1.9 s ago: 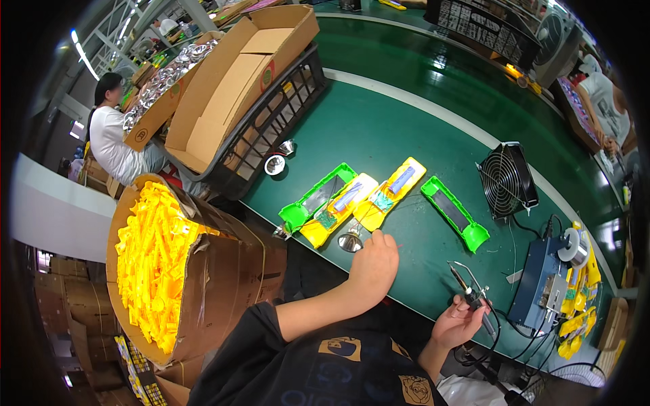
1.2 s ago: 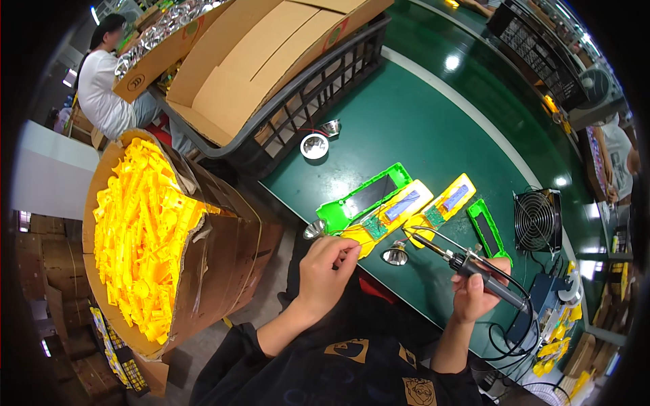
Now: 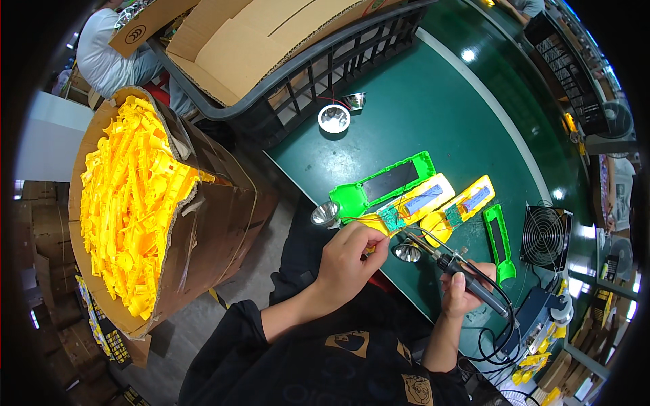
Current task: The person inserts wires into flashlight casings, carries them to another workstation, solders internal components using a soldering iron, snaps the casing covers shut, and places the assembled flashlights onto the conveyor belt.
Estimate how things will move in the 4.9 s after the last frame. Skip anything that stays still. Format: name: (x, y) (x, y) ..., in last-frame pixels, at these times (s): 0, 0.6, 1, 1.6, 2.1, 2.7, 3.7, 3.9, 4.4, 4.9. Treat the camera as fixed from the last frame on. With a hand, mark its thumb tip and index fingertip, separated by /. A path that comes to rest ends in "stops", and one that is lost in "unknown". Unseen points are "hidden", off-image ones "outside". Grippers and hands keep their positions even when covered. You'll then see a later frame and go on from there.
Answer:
soldering iron: (457, 271) (458, 271) (457, 271) (457, 273) (477, 282) (484, 318) (467, 337) (462, 337) stops
yellow flashlight casing with circuit: (404, 210) (404, 210) (404, 210) (404, 210) (404, 210) (404, 210) (373, 137) (384, 142) hidden hidden
green flashlight cover: (383, 185) (383, 185) (383, 185) (383, 185) (383, 185) (383, 185) (379, 123) (403, 134) hidden hidden
left hand: (384, 242)/(378, 239) (384, 242)/(379, 238) (384, 242)/(379, 239) (385, 243)/(380, 239) (386, 243)/(380, 239) (381, 240)/(378, 236) (341, 164)/(333, 151) (348, 163)/(338, 144) (438, 269)/(449, 260) (430, 275)/(403, 284)
right hand: (456, 271)/(468, 267) (456, 270)/(468, 266) (457, 271)/(467, 267) (456, 272)/(467, 267) (482, 289)/(491, 280) (489, 322)/(492, 317) (465, 336)/(469, 336) (462, 329)/(465, 328) (465, 323)/(466, 321) (467, 327)/(471, 323)

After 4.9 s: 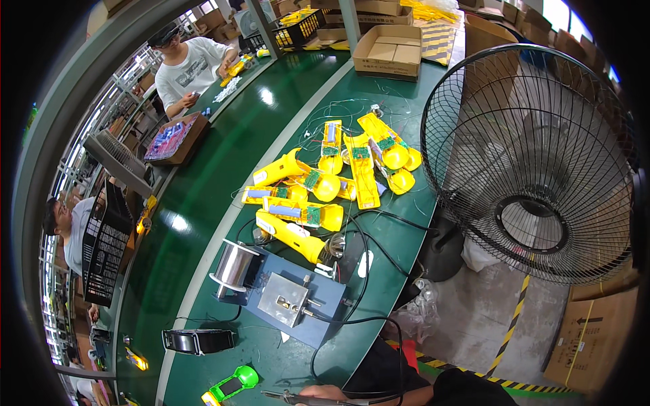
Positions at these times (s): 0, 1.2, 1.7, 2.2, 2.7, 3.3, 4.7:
soldering iron: (317, 400) (325, 394) (336, 372) (336, 363) (338, 362) (334, 372) (321, 371)
yellow flashlight casing with circuit: (210, 400) (210, 400) (210, 400) (210, 400) outside outside outside
left hand: outside outside outside outside outside (214, 394)/(208, 392) outside
right hand: outside/(298, 399) (311, 399)/(313, 389) (331, 373)/(334, 363) (338, 363)/(335, 355) (341, 363)/(337, 353) (337, 370)/(331, 361) (320, 371)/(322, 359)

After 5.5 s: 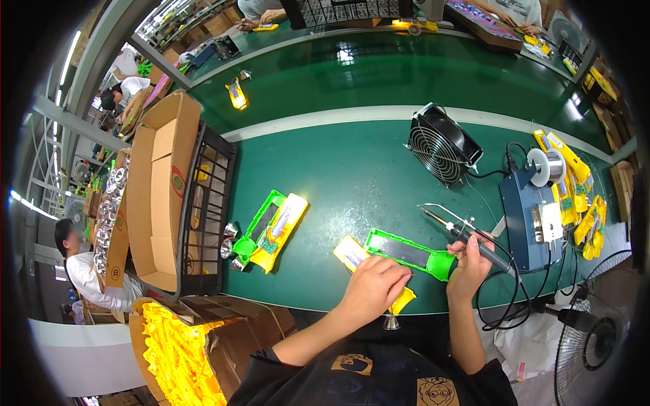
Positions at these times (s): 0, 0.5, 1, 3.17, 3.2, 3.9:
soldering iron: (469, 239) (487, 283) (474, 301) (505, 303) (507, 300) (495, 278)
green flashlight cover: (409, 254) (398, 263) stops
right hand: (474, 238)/(474, 233) (492, 284)/(496, 275) (471, 300)/(482, 295) (504, 311)/(510, 301) (507, 307)/(512, 298) (500, 281)/(503, 273)

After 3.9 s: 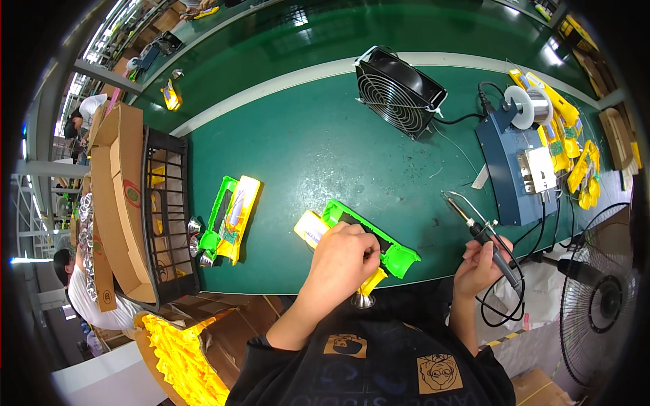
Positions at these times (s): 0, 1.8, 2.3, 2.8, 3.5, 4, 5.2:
soldering iron: (484, 239) (444, 289) (442, 290) (458, 295) (487, 245) (459, 295) (442, 293)
right hand: (490, 242)/(494, 232) (428, 291)/(444, 283) (428, 292)/(445, 284) (451, 303)/(468, 291) (497, 249)/(499, 242) (450, 298)/(464, 288) (427, 297)/(443, 289)

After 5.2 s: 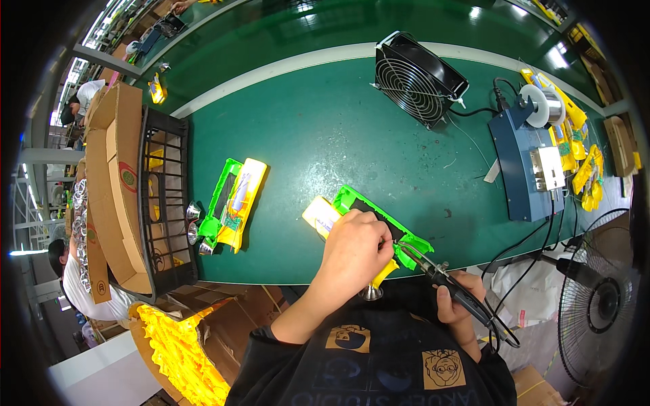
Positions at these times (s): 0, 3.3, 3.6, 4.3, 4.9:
soldering iron: (451, 285) (453, 284) (461, 290) (499, 256) (491, 239)
right hand: (437, 289)/(452, 281) (441, 286)/(456, 279) (448, 290)/(463, 282) (505, 262)/(510, 252) (498, 241)/(501, 235)

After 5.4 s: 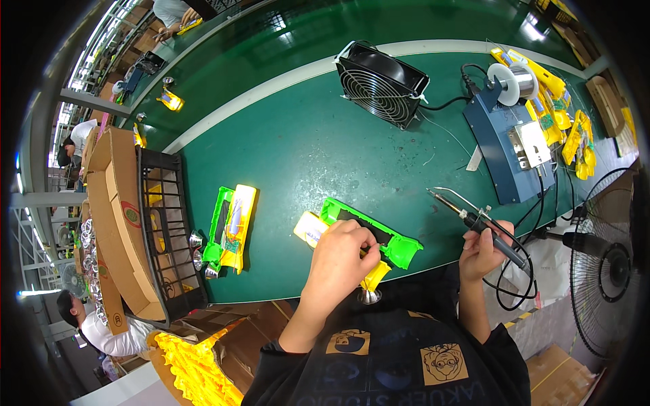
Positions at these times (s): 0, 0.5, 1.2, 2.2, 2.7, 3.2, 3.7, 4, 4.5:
soldering iron: (481, 226) (482, 227) (454, 279) (454, 279) (453, 278) (455, 281) (487, 244) (477, 227) (472, 226)
right hand: (488, 228)/(491, 221) (487, 228)/(491, 222) (438, 279)/(452, 269) (436, 280)/(452, 270) (437, 279)/(452, 270) (440, 282)/(455, 273) (494, 249)/(499, 239) (485, 229)/(488, 223) (478, 227)/(481, 220)

